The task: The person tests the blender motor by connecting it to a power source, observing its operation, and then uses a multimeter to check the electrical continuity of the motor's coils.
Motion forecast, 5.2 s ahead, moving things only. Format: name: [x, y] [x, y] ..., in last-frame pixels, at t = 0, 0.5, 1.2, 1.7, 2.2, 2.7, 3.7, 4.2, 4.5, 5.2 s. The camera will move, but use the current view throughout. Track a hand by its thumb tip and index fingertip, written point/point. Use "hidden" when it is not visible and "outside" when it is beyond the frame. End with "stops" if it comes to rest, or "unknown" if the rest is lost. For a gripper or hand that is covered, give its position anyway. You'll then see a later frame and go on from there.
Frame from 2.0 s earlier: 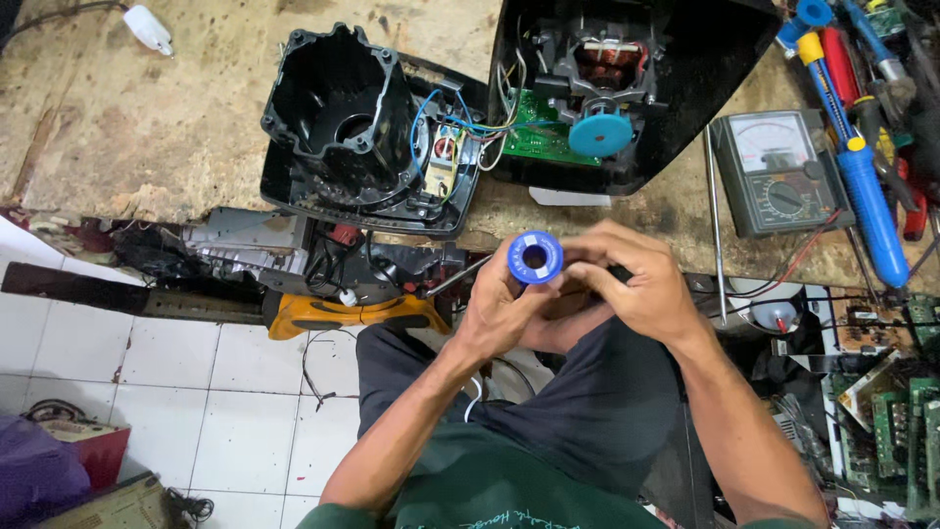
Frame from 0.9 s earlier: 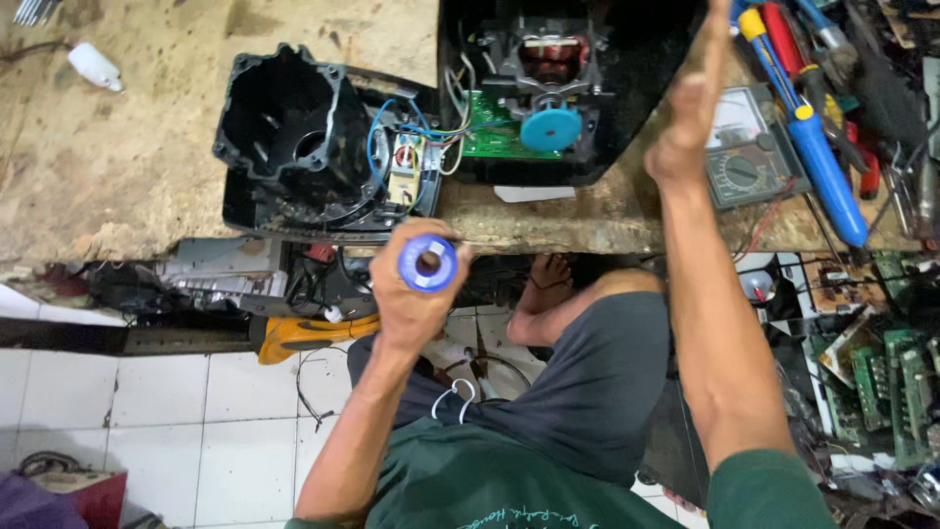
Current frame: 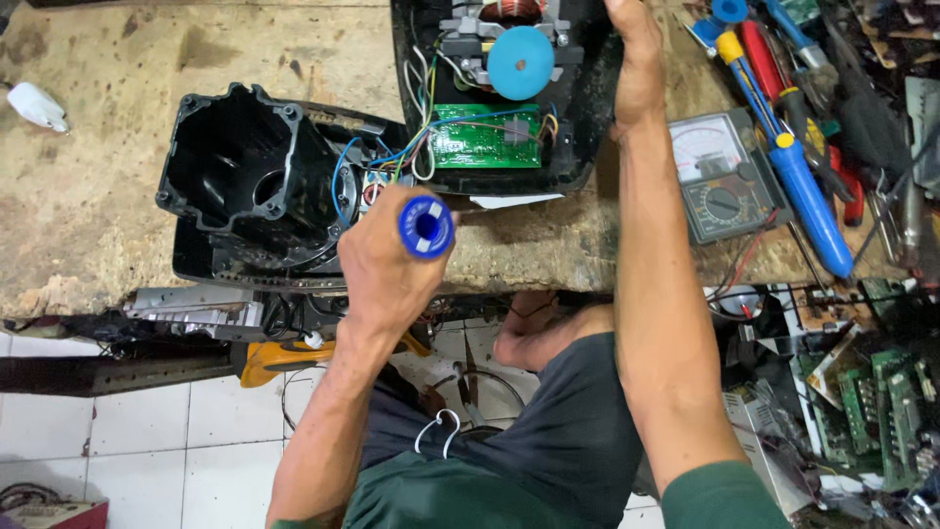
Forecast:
blue solder wire spool: [426, 228] [443, 176] [445, 178] [446, 179] [447, 179] [446, 179] [518, 252] [523, 263] [522, 263] [551, 243]
black blender housing with motor: [508, 73] [511, 53] [512, 43] [515, 47] [512, 54] [511, 54] [505, 48] [512, 54] stops
left hand: [454, 212]/[432, 210] [446, 172]/[445, 159] [445, 173]/[444, 156] [447, 172]/[444, 155] [444, 173]/[445, 158] [446, 174]/[445, 158] [506, 240]/[503, 236] [521, 255]/[512, 254] [519, 257]/[514, 254] [577, 258]/[544, 222]
right hand: outside [609, 2]/outside [608, 5]/outside [607, 9]/outside [610, 12]/outside [606, 14]/outside [612, 23]/outside stops

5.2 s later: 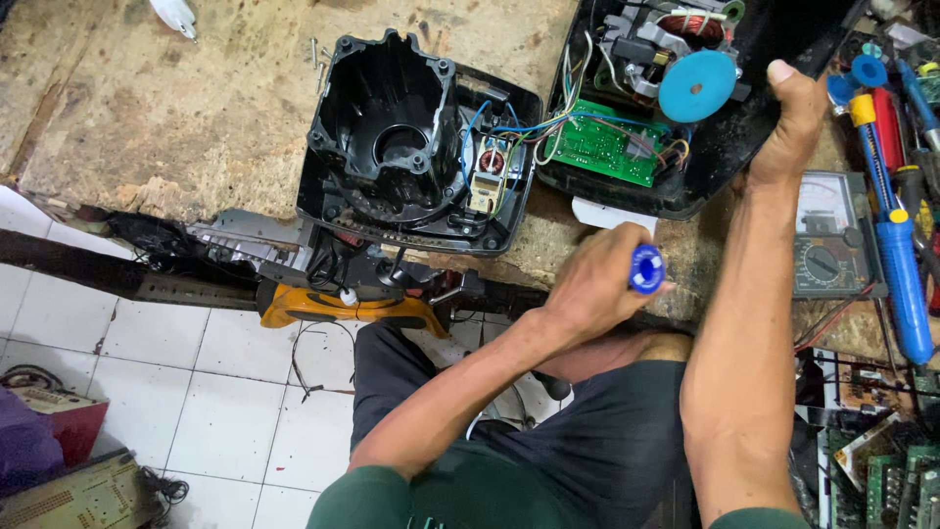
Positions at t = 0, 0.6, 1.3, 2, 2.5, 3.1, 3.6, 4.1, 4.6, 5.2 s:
blue solder wire spool: [645, 269] [670, 252] stops
left hand: [671, 290]/[647, 247] [674, 293]/[686, 231] [500, 226]/[465, 175] [535, 215]/[507, 151] [527, 214]/[502, 183] outside/[517, 1] [556, 92]/[512, 80] [533, 101]/[504, 131] [534, 107]/[509, 128] [546, 105]/[504, 143]
right hand: [779, 69]/[800, 12] [773, 69]/[792, 16] [771, 70]/[783, 18] [772, 72]/[785, 19] [773, 73]/[791, 17] [774, 77]/[785, 29] stops

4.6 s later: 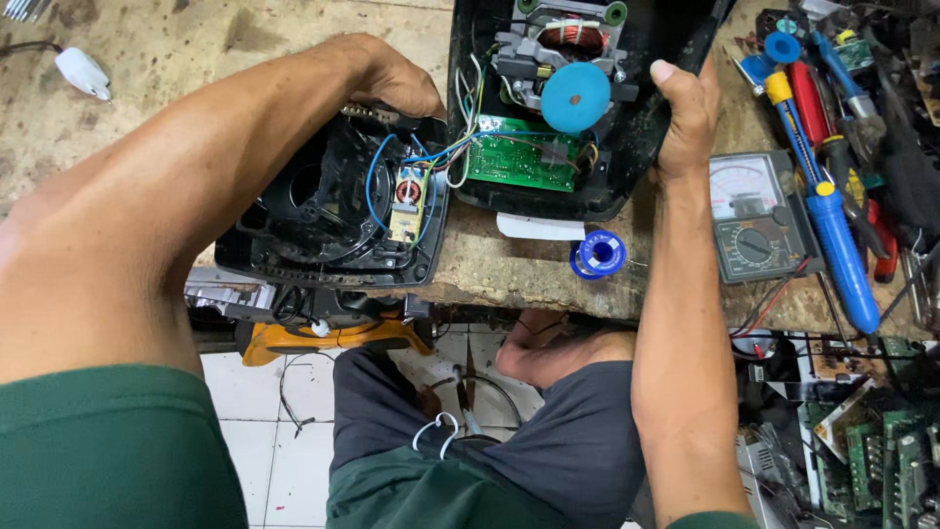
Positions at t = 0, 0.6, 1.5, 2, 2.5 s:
left hand: [445, 129]/[427, 151] [453, 127]/[419, 168] [449, 119]/[439, 122] [472, 222]/[483, 210] [547, 247]/[520, 190]

